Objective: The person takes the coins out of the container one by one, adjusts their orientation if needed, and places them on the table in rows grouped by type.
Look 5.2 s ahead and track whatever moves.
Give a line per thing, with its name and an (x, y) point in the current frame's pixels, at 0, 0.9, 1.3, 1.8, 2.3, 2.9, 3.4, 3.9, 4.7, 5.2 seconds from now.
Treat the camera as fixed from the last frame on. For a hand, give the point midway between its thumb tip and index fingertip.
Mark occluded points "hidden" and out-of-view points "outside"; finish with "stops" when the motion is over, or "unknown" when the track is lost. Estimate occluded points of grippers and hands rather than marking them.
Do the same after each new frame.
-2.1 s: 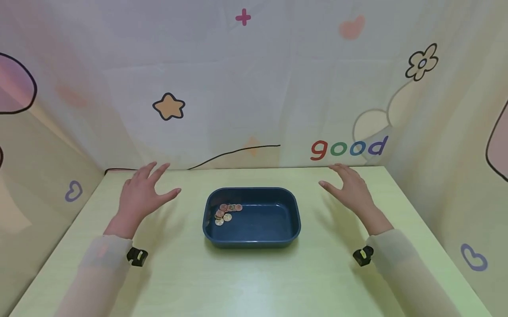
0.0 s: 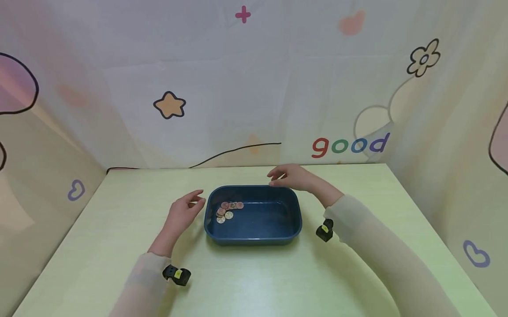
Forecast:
copper coin: (240, 205) (240, 205) (240, 205) (240, 205) (236, 209) (236, 214) (237, 216) (236, 216) (236, 204) (243, 193)
right hand: (271, 179) (252, 191) (247, 195) (247, 200) (241, 204) (240, 209) (242, 209) (242, 208) (241, 197) (247, 189)

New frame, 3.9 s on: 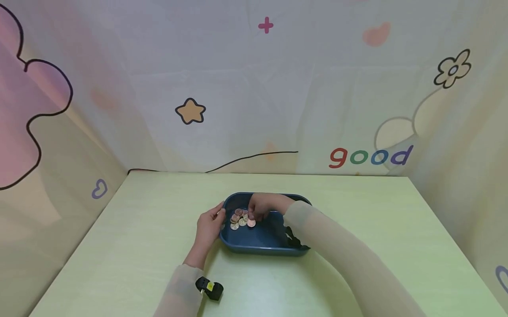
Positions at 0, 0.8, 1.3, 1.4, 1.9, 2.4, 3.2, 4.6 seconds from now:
copper coin: (251, 223) (251, 211) (259, 200) (262, 200) (282, 200) (302, 202) (320, 207) (318, 221)
right hand: (256, 215) (256, 204) (263, 196) (266, 195) (285, 196) (304, 197) (321, 204) (318, 216)

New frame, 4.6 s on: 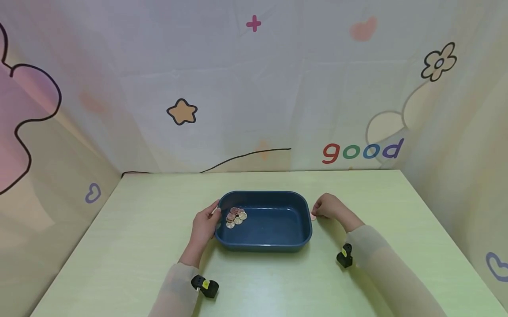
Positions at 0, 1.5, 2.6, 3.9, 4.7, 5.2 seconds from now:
right hand: (312, 212) (300, 186) (255, 199) (246, 210) (248, 212) (250, 208)

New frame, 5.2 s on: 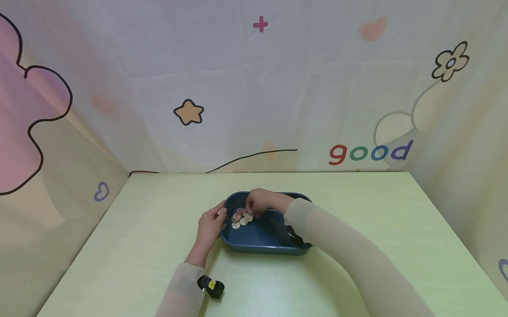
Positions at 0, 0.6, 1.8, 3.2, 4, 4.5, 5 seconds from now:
gold coin: (248, 217) (254, 203) (308, 215) (322, 231) (322, 234) stops
right hand: (255, 209) (260, 198) (311, 209) (323, 226) stops

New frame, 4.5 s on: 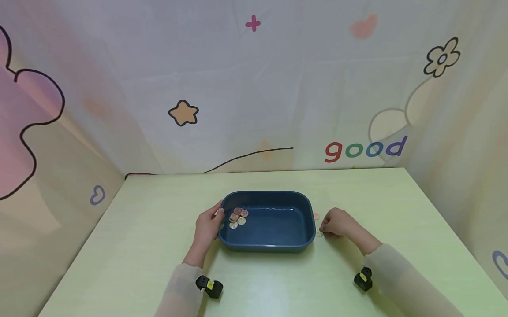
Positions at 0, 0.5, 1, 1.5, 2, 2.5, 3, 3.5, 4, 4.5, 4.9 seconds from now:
right hand: (321, 227) (321, 227) (317, 208) (304, 187) (282, 188) (260, 197) (251, 205) (248, 209) (249, 214) (252, 210) (252, 201)

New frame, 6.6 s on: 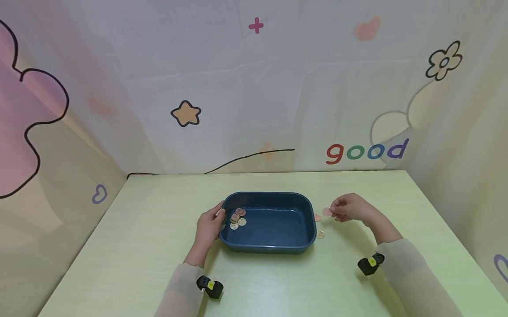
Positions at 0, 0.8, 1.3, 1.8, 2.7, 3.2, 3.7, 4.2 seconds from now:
right hand: (328, 208) (331, 211) (331, 213) (331, 214) (315, 189) (292, 192) (271, 198) (256, 204)

